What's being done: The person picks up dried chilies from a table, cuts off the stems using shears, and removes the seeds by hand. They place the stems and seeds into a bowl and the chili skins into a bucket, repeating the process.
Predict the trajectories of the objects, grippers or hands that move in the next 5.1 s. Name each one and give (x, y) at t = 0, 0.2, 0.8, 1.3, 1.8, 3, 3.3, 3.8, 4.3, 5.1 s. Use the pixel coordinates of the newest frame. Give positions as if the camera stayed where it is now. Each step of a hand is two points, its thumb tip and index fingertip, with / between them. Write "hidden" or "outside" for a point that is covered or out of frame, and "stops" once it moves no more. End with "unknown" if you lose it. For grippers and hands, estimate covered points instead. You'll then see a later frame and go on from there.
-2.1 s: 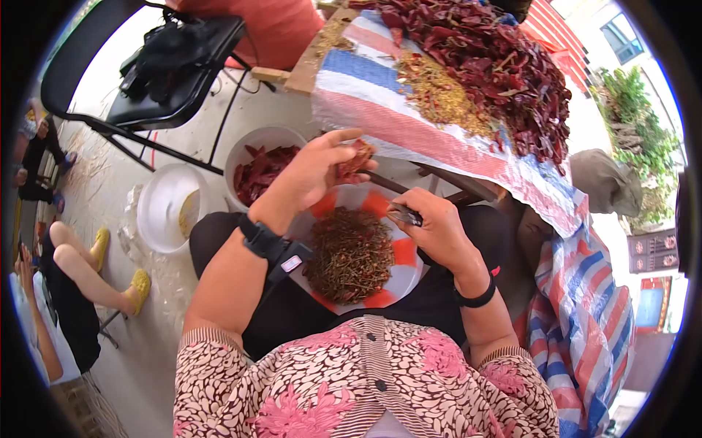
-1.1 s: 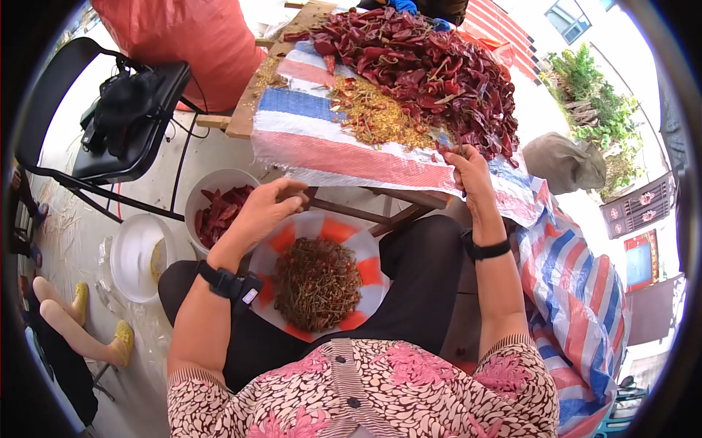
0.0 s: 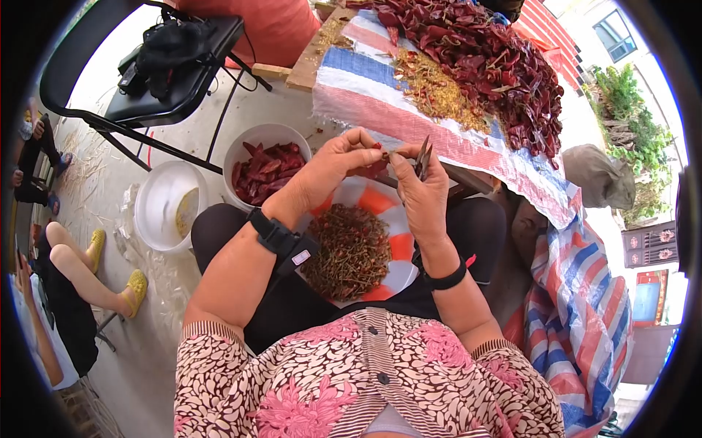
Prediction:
small metal shears with blue handle: (422, 162) (417, 167) (414, 165) (406, 170) (398, 221) (483, 108) (484, 87) (452, 110) (420, 116) (434, 144)
dried red chili: (375, 163) (374, 166) (373, 163) (367, 161) (372, 182) hidden hidden hidden hidden hidden
dried red chili: hidden hidden hidden hidden hidden hidden hidden (425, 108) (378, 132) (384, 116)
left hand: (377, 150)/(375, 151) (373, 152)/(373, 153) (377, 160)/(372, 149) (369, 158)/(364, 147) (370, 186)/(374, 173) (319, 181)/(321, 173) (338, 182)/(353, 167) (384, 131)/(388, 116) (377, 116)/(393, 121) (389, 123)/(392, 112)
right hand: (394, 158)/(396, 155) (394, 162)/(397, 157) (391, 162)/(398, 156) (383, 164)/(393, 159) (391, 172)/(383, 173) (483, 115)/(488, 105) (488, 94)/(489, 85) (434, 105)/(435, 104) (397, 117)/(394, 114) (410, 139)/(412, 136)

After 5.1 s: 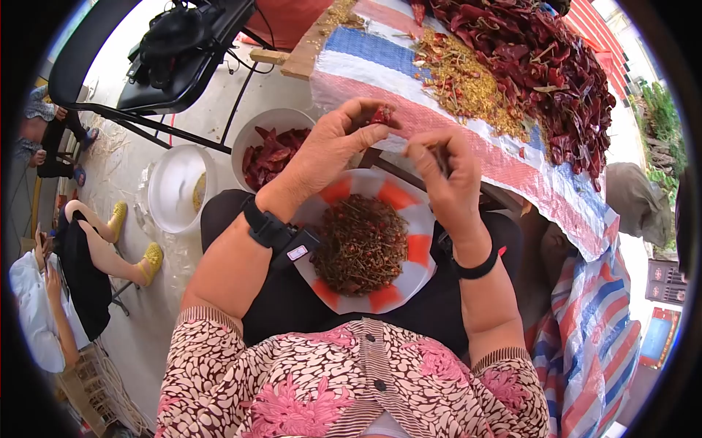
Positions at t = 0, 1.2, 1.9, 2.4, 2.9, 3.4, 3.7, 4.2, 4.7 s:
small metal shears with blue handle: (442, 160) (410, 153) (400, 156) (393, 159) (400, 187) (414, 169) (403, 168) (390, 171) (391, 172)
dried red chili: (381, 117) (381, 140) (376, 152) (367, 153) (369, 159) (366, 159) (365, 164) (364, 167) (358, 174)
left hand: (386, 128)/(394, 112) (384, 150)/(380, 140) (375, 164)/(373, 155) (364, 162)/(365, 156) (362, 163)/(365, 157) (361, 158)/(363, 153) (367, 169)/(369, 167) (371, 180)/(370, 179) (368, 188)/(367, 183)
right hand: (410, 151)/(415, 146) (400, 161)/(409, 150) (398, 155)/(394, 182) (384, 160)/(385, 166) (394, 158)/(385, 186) (425, 139)/(398, 159) (379, 170)/(382, 157) (379, 178)/(392, 171) (379, 176)/(393, 167)

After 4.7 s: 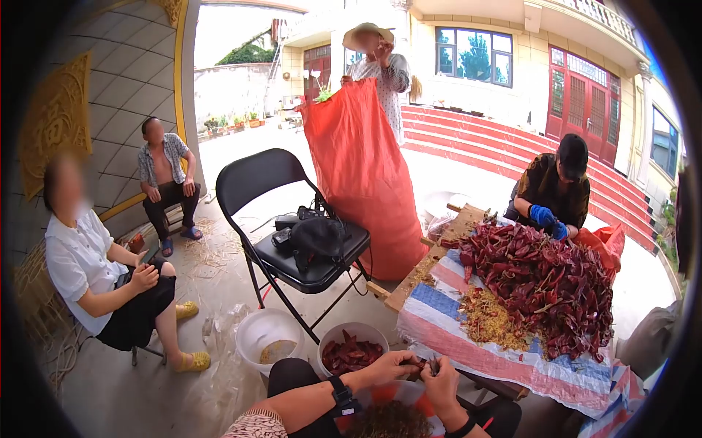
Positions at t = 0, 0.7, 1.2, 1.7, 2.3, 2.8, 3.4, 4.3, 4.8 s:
small metal shears with blue handle: (432, 367) (437, 364) (441, 362) (521, 308) (521, 299) (423, 366) (430, 369) (428, 374) (423, 386)
dried red chili: hidden hidden hidden hidden (513, 295) (411, 352) (405, 365) (407, 377) (404, 384)
left hand: (419, 370)/(418, 369) (369, 357)/(375, 352) (384, 359)/(387, 357) (379, 369)/(385, 363) (398, 360)/(403, 354) (409, 349)/(416, 351) (409, 364)/(424, 357) (406, 376)/(400, 382) (400, 384)/(403, 387)
right hand: (425, 368)/(433, 365) (413, 406)/(410, 396) (434, 361)/(436, 358) (518, 314)/(522, 308) (511, 300)/(518, 294) (413, 362)/(424, 356) (414, 364)/(415, 359) (415, 369)/(417, 371) (415, 377)/(414, 378)

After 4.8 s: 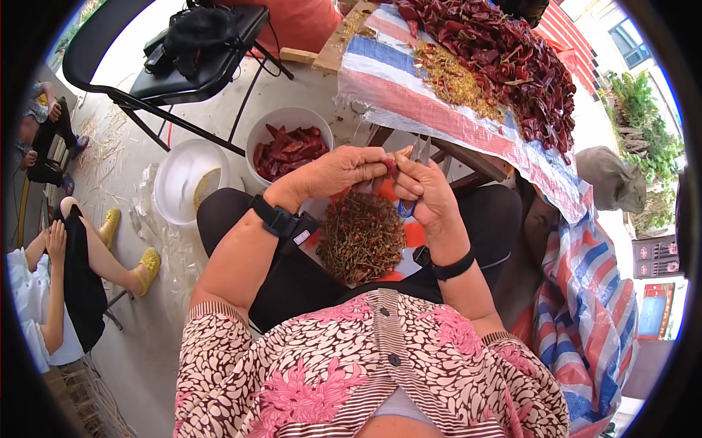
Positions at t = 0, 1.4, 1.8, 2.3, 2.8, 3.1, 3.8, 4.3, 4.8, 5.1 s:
small metal shears with blue handle: (417, 168) (494, 127) (513, 71) (523, 64) (404, 144) (409, 148) (408, 160) (401, 195) (409, 176) (415, 82)
dried red chili: hidden hidden hidden (509, 55) (378, 134) (364, 152) (364, 162) (368, 175) (318, 134) hidden
left hand: (385, 169)/(388, 173) (309, 128)/(305, 101) (333, 158)/(335, 128) (346, 133)/(349, 112) (382, 142)/(391, 125) (374, 143)/(380, 133) (381, 155)/(384, 162) (385, 165)/(388, 169) (321, 142)/(325, 124) (324, 152)/(329, 132)
right hand: (402, 156)/(401, 158) (488, 128)/(490, 128) (508, 75)/(517, 66) (513, 55)/(517, 53) (387, 138)/(384, 132) (387, 141)/(389, 132) (388, 150)/(392, 149) (403, 147)/(398, 147) (393, 182)/(392, 177) (404, 83)/(403, 75)

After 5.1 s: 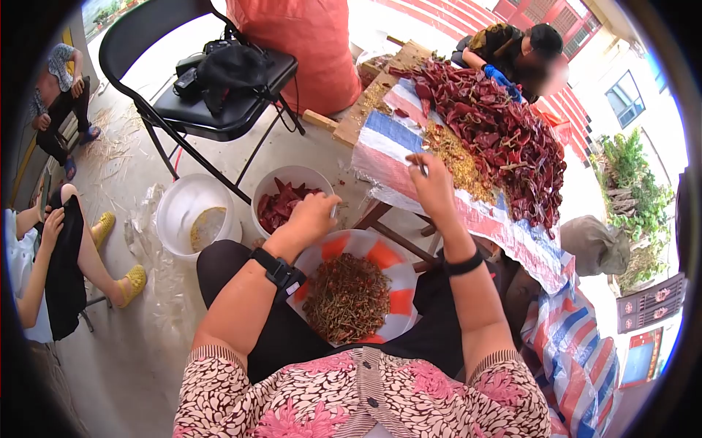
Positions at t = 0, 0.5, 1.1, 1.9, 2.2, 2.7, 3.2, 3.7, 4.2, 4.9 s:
small metal shears with blue handle: (422, 168) (393, 174) (355, 183) (419, 237) (403, 250) (450, 244) (503, 170) (468, 209) (413, 262) (387, 250)
small dried chili piece: (400, 113) (401, 109) (357, 169) hidden hidden hidden hidden hidden hidden hidden
dried red chili: hidden hidden hidden hidden hidden hidden hidden (521, 166) (415, 218) (369, 243)
left hand: (331, 220)/(337, 202) (329, 235)/(332, 228) (290, 163)/(289, 149) (325, 231)/(318, 226) (324, 226)/(313, 215) (322, 229)/(321, 208) (352, 248)/(357, 234) (369, 250)/(372, 239) (401, 226)/(405, 205) (376, 256)/(379, 236)
right hand: (413, 168)/(413, 159) (401, 112)/(406, 105) (352, 175)/(357, 165) (407, 243)/(403, 240) (393, 253)/(390, 249) (441, 240)/(440, 234) (503, 177)/(505, 166) (533, 169)/(534, 170) (416, 230)/(411, 230) (373, 244)/(372, 237)

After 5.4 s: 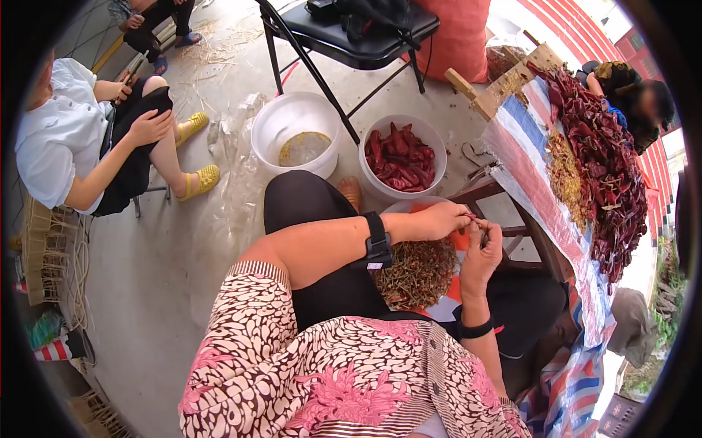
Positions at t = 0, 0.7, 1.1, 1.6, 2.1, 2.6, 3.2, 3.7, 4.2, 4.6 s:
small metal shears with blue handle: (483, 238) (470, 231) (469, 231) (473, 229) (479, 226) (482, 229) (432, 253) (436, 250) (434, 249) (453, 229)
dried red chili: (469, 218) (452, 219) (451, 222) (454, 223) (457, 220) (456, 223) hidden hidden hidden hidden
dried red chili skin: hidden hidden hidden hidden hidden hidden hidden hidden (446, 143) (448, 160)
left hand: (469, 223)/(468, 226) (452, 215)/(446, 214) (450, 220)/(446, 220) (455, 214)/(450, 222) (465, 206)/(458, 218) (463, 210)/(456, 223) (413, 186)/(415, 177) (395, 171)/(398, 164) (432, 156)/(443, 152) (442, 158)/(443, 160)
right hand: (472, 226)/(475, 226) (459, 222)/(463, 225) (455, 224)/(460, 228) (460, 225)/(465, 227) (469, 228)/(472, 228) (469, 233)/(471, 229) (429, 258)/(431, 251) (433, 256)/(436, 249) (430, 255)/(433, 245) (442, 226)/(442, 222)

